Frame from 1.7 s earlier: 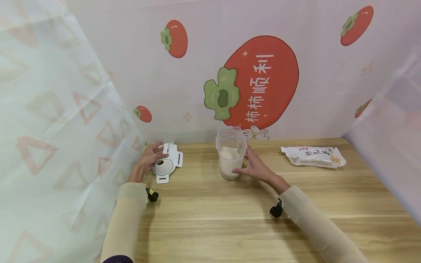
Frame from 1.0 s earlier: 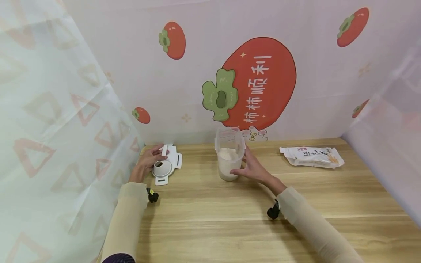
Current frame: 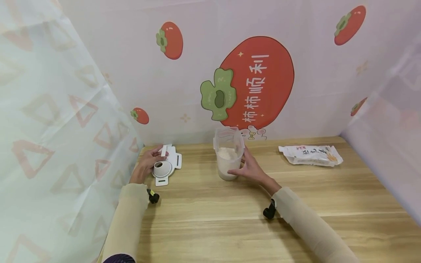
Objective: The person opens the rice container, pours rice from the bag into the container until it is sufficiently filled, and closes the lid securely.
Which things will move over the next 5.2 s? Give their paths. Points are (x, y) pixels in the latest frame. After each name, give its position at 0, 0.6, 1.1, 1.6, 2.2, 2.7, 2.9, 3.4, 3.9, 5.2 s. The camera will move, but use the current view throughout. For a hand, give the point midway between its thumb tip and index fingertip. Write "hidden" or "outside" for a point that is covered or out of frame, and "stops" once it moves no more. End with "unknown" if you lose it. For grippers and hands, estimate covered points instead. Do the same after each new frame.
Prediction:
white lid with cone cap: (166, 164) (166, 164) (170, 162) (176, 157) (181, 152) (188, 146) (192, 146) (203, 141) (214, 138) (231, 142)
clear plastic rice container: (228, 155) (229, 155) (229, 155) (229, 155) (229, 155) (229, 155) (228, 155) (229, 156) (230, 158) (228, 170)
left hand: (163, 151) (163, 152) (167, 148) (173, 143) (178, 136) (185, 131) (189, 129) (200, 125) (211, 122) (229, 126)

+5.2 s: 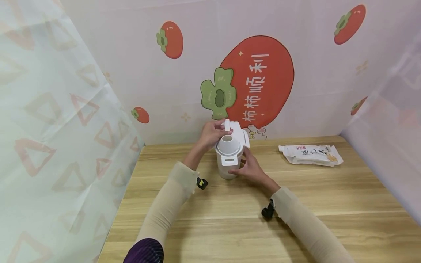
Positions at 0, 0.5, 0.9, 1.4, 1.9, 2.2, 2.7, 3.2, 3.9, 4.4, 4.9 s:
left hand: (229, 126) (229, 127) (230, 127) (229, 128) (219, 125) (215, 129) (215, 137) (217, 141) stops
right hand: (232, 157) (232, 157) (233, 157) (233, 157) (240, 156) (250, 150) (249, 141) (245, 140) stops

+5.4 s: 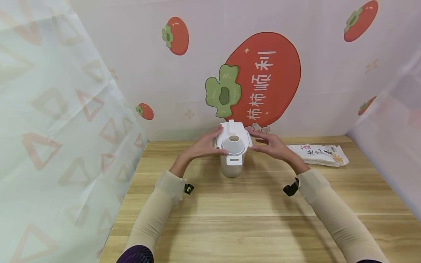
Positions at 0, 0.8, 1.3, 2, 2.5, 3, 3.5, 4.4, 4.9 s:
left hand: (225, 140) (226, 141) (226, 141) (226, 141) (226, 141) (225, 136) (223, 124) (227, 125) (223, 128)
right hand: (251, 141) (249, 142) (248, 142) (247, 144) (247, 144) (249, 142) (242, 143) (233, 144) (238, 143)

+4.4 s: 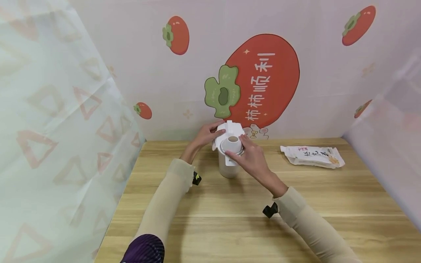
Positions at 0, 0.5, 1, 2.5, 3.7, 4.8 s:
clear plastic rice container: (229, 169) (231, 164) (234, 160) (234, 156) stops
left hand: (225, 126) (221, 128) (219, 132) (224, 129) (221, 134) (221, 134)
right hand: (232, 145) (237, 144) (245, 139) (252, 135) (250, 132) (257, 136)

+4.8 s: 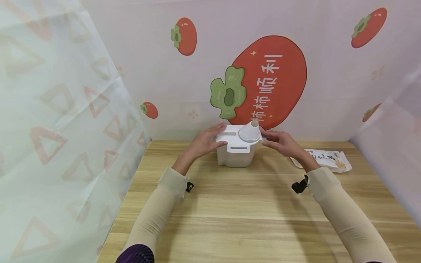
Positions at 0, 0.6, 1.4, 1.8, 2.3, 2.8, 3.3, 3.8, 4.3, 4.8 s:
left hand: (227, 135) (226, 135) (226, 135) (226, 135) (226, 135) (220, 125) (224, 123) (225, 127) (221, 137) (223, 141)
right hand: (262, 138) (261, 138) (260, 139) (260, 139) (260, 140) (264, 136) (255, 135) (254, 134) (253, 129) (252, 127)

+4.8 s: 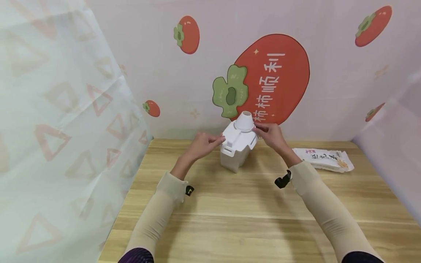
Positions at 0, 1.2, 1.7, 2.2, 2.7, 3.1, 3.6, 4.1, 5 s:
left hand: (225, 140) (232, 127) (230, 130) stops
right hand: (254, 126) (246, 138) (247, 137) (247, 136) (249, 136) stops

